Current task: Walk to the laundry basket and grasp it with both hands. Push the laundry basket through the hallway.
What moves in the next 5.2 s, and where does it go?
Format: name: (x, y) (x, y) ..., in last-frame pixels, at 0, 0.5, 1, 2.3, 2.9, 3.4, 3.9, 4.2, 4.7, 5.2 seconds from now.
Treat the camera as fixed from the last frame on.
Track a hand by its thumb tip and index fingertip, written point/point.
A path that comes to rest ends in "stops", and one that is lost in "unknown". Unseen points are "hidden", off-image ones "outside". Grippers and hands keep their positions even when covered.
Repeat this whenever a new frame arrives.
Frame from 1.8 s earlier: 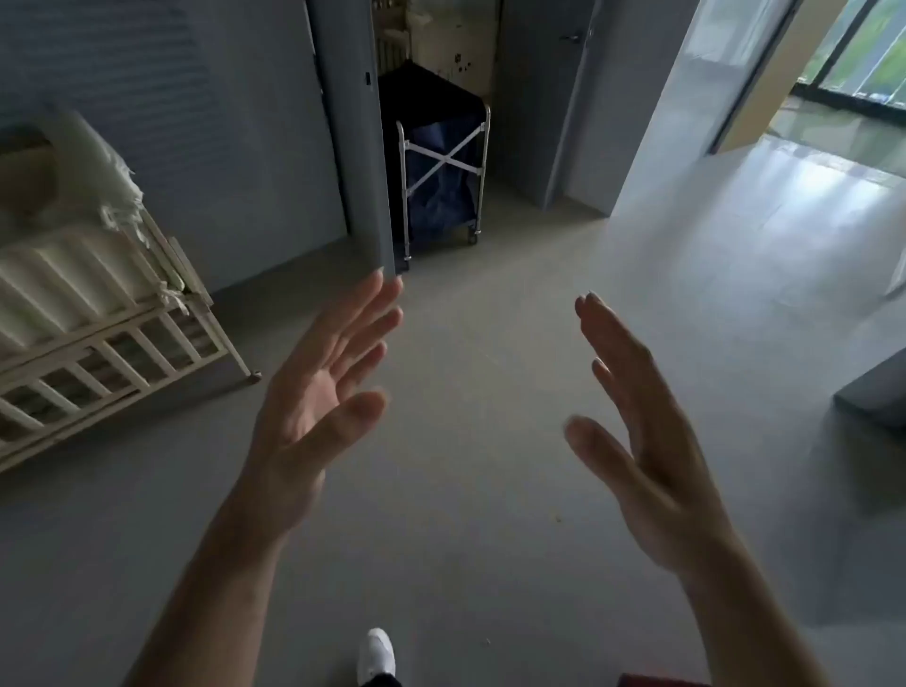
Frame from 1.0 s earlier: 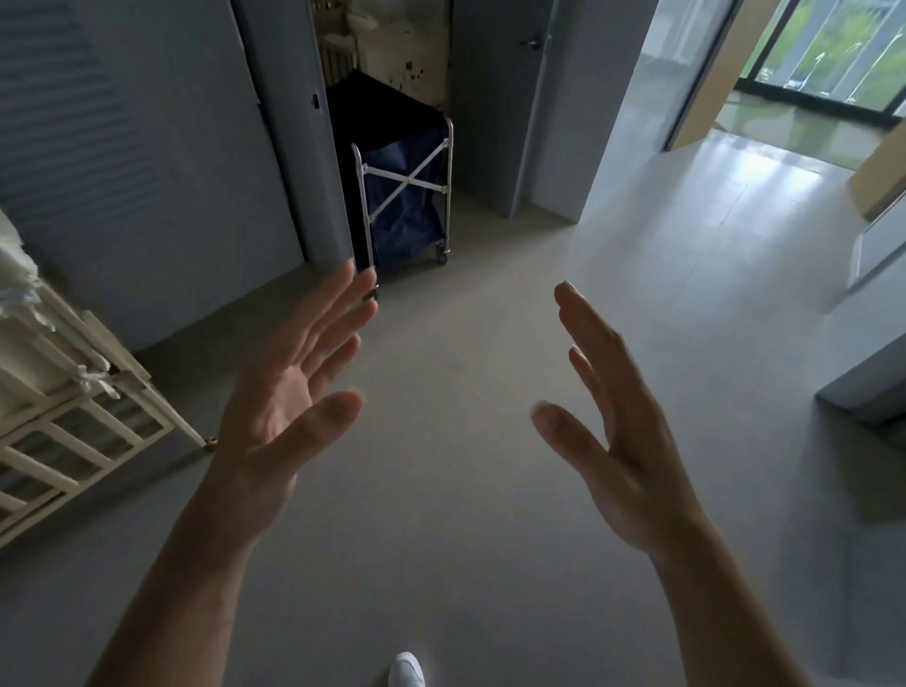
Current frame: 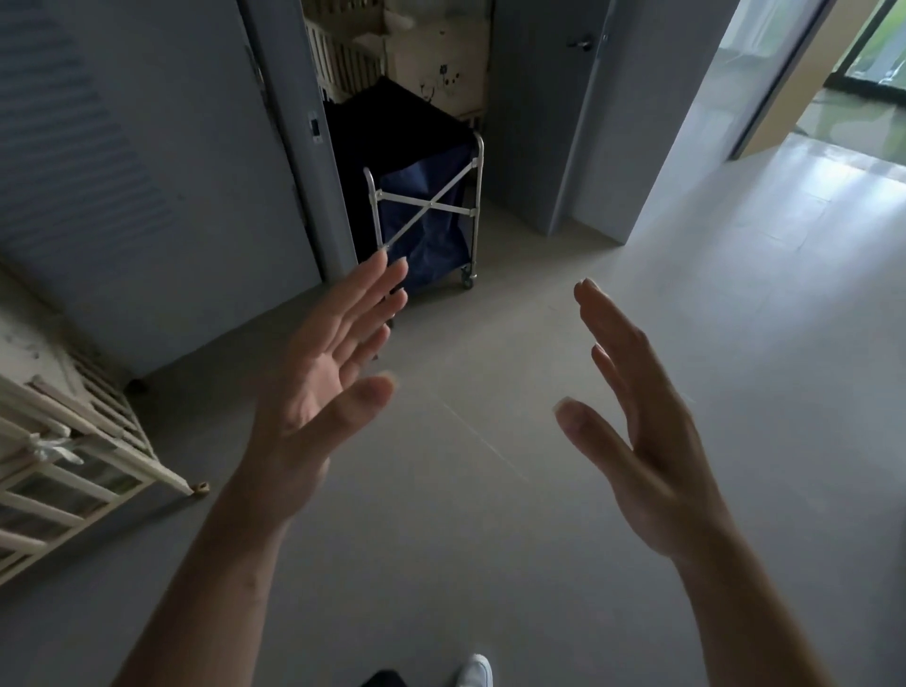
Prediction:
left hand: (389, 376)/(387, 266) (420, 238)/(416, 173) (414, 121)/(412, 75) (480, 27)/(468, 16) (425, 2)/(419, 1) outside outside (394, 11)/outside (374, 114)/(361, 114) (373, 154)/(363, 152)
right hand: (571, 396)/(589, 290) (540, 235)/(554, 182) (481, 115)/(501, 88) (524, 43)/(528, 30) (463, 23)/(467, 11) (448, 10)/outside (443, 7)/outside (434, 18)/(428, 7) (442, 98)/(438, 88) (453, 138)/(449, 130)

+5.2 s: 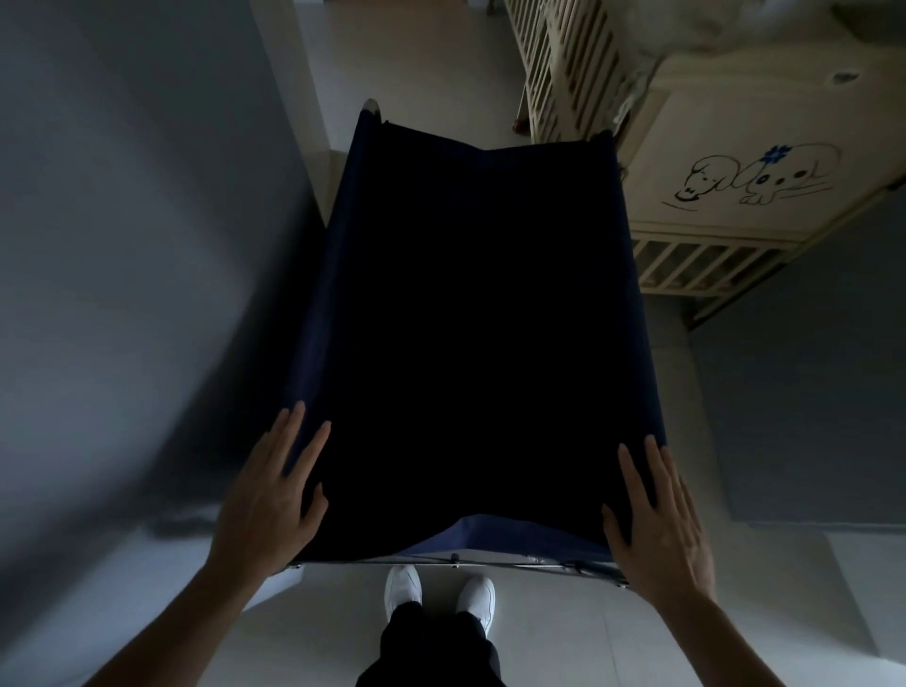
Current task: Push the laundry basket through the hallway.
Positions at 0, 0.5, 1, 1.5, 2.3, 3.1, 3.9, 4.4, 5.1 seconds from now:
left hand: (320, 489)/(325, 435) (333, 467)/(327, 415) (357, 421)/(335, 373) (375, 376)/(350, 334) (380, 275)/(361, 246) (383, 194)/(366, 162) (392, 118)/(372, 97) (382, 70)/(363, 53) (368, 12)/(349, 5)
right hand: (609, 510)/(629, 454) (615, 488)/(635, 436) (613, 434)/(630, 387) (614, 384)/(627, 344) (594, 302)/(605, 256) (570, 202)/(580, 173) (556, 128)/(563, 104) (532, 78)/(541, 52) (503, 29)/(511, 5)

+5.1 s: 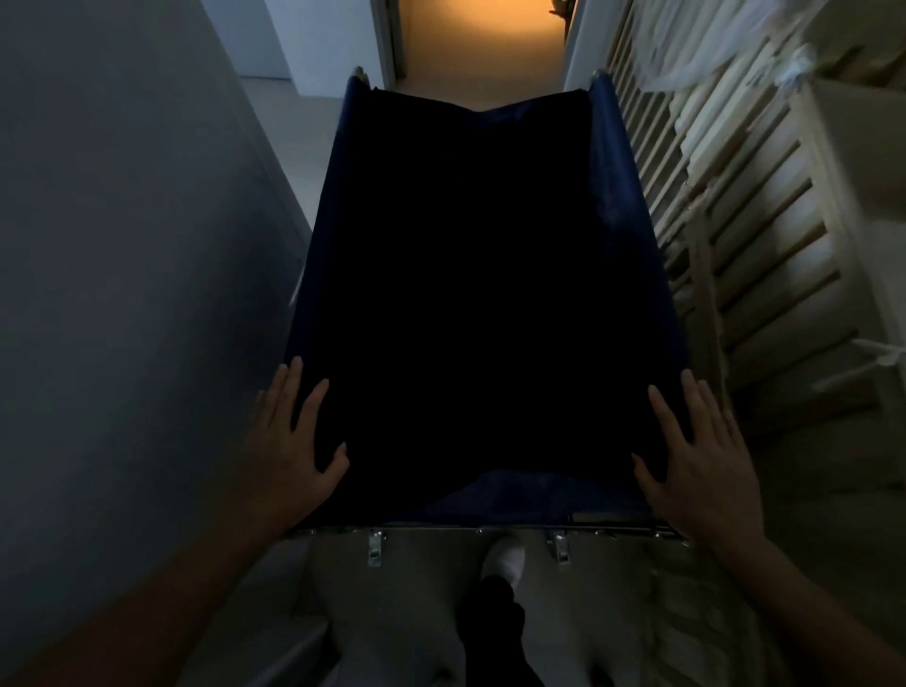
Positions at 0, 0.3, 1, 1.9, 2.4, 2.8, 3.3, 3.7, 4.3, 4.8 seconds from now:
left hand: (345, 444)/(321, 391) (358, 369)/(333, 327) (379, 250)/(353, 222) (389, 146)/(366, 132) (393, 119)/(364, 103) (392, 100)/(357, 91) (380, 74)/(344, 71) (366, 57)/(330, 59) (349, 31)/(314, 40) (338, 20)/(301, 35)
right hand: (638, 458)/(660, 391) (624, 376)/(644, 321) (600, 257)/(613, 203) (578, 159)/(578, 101) (559, 112)/(557, 59) (545, 92)/(538, 39) (517, 65)/(503, 18) (492, 47)/(472, 3) (451, 18)/outside outside

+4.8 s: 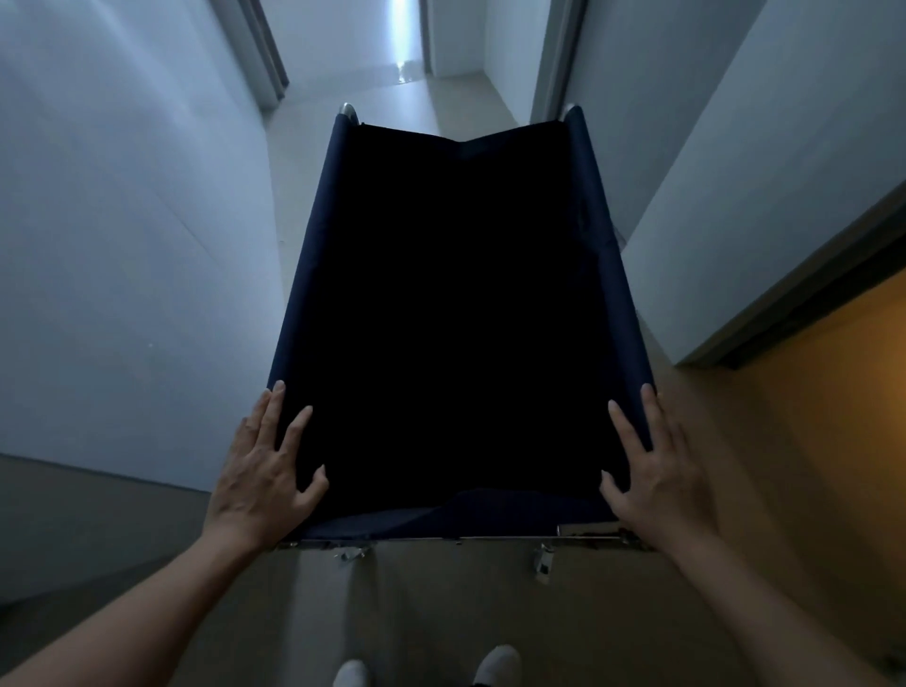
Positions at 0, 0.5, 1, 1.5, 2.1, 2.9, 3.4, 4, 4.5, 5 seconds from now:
left hand: (326, 470)/(306, 414) (328, 441)/(300, 398) (313, 372)/(288, 338) (310, 300)/(287, 276) (308, 229)/(286, 205) (323, 148)/(302, 143) (310, 102)/(291, 99) (306, 60)/(288, 52) (307, 22)/(288, 19) outside
right hand: (602, 485)/(616, 408) (588, 416)/(590, 344) (554, 349)/(551, 285) (532, 286)/(527, 226) (508, 210)/(505, 163) (493, 146)/(491, 107) (470, 107)/(467, 71) (455, 66)/(451, 33) (443, 34)/(438, 3) (427, 3)/outside

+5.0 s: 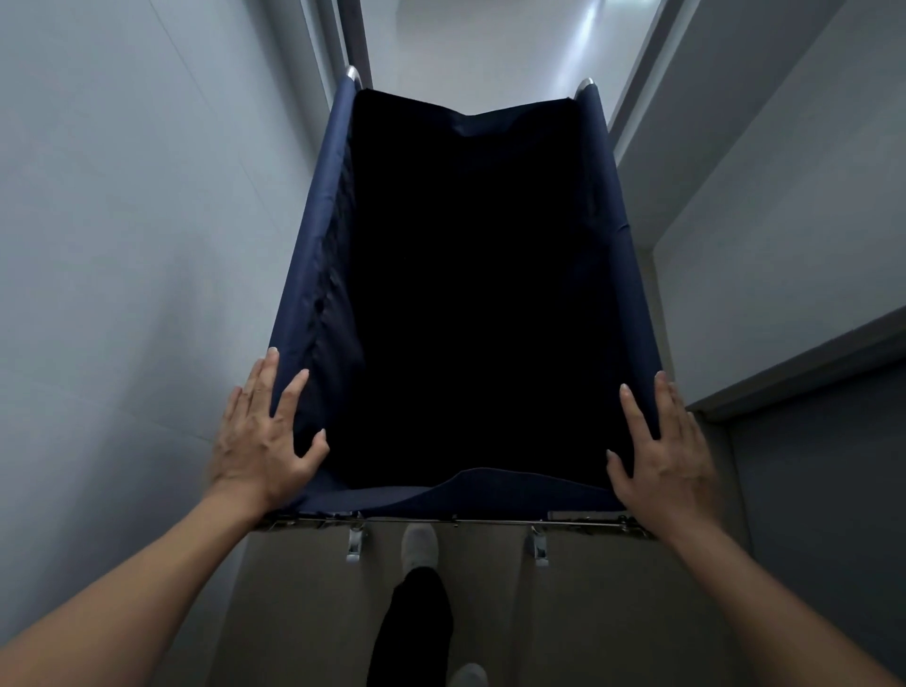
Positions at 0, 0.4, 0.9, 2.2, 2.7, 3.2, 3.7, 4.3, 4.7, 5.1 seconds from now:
left hand: (324, 435)/(302, 381) (343, 319)/(324, 280) (360, 216)/(344, 191) (418, 80)/(399, 69) (421, 30)/(405, 23) outside outside outside outside outside
right hand: (613, 462)/(630, 394) (593, 361)/(610, 299) (578, 268)/(597, 212) (587, 123)/(601, 79) (574, 78)/(588, 36) (568, 43)/(581, 2) (570, 11)/outside outside outside outside

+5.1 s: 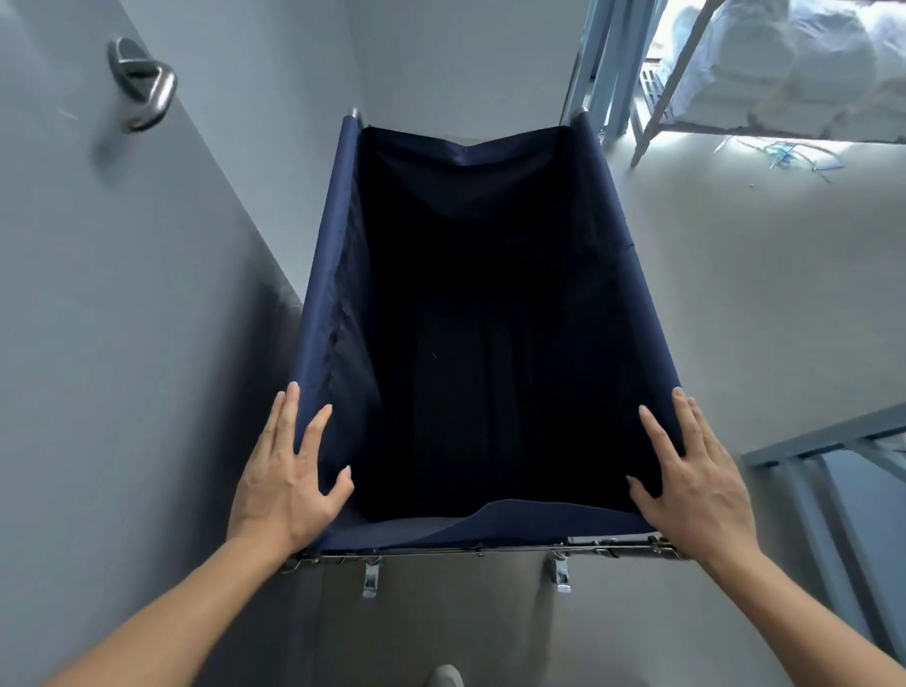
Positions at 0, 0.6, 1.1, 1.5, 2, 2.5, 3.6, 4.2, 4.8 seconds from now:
left hand: (347, 467)/(321, 413) (374, 299)/(350, 272) (387, 209)/(362, 194) (387, 155)/(366, 146) (390, 100)/(373, 95) (407, 41)/(385, 63) (419, 44)/(399, 49) (461, 36)/(433, 41) (493, 51)/(465, 55)
right hand: (635, 491)/(650, 415) (606, 337)/(614, 276) (589, 253)/(592, 204) (572, 201)/(577, 157) (554, 145)/(561, 106) (551, 92)/(558, 72) (560, 72)/(562, 42) (587, 58)/(583, 22) (616, 56)/(607, 23)

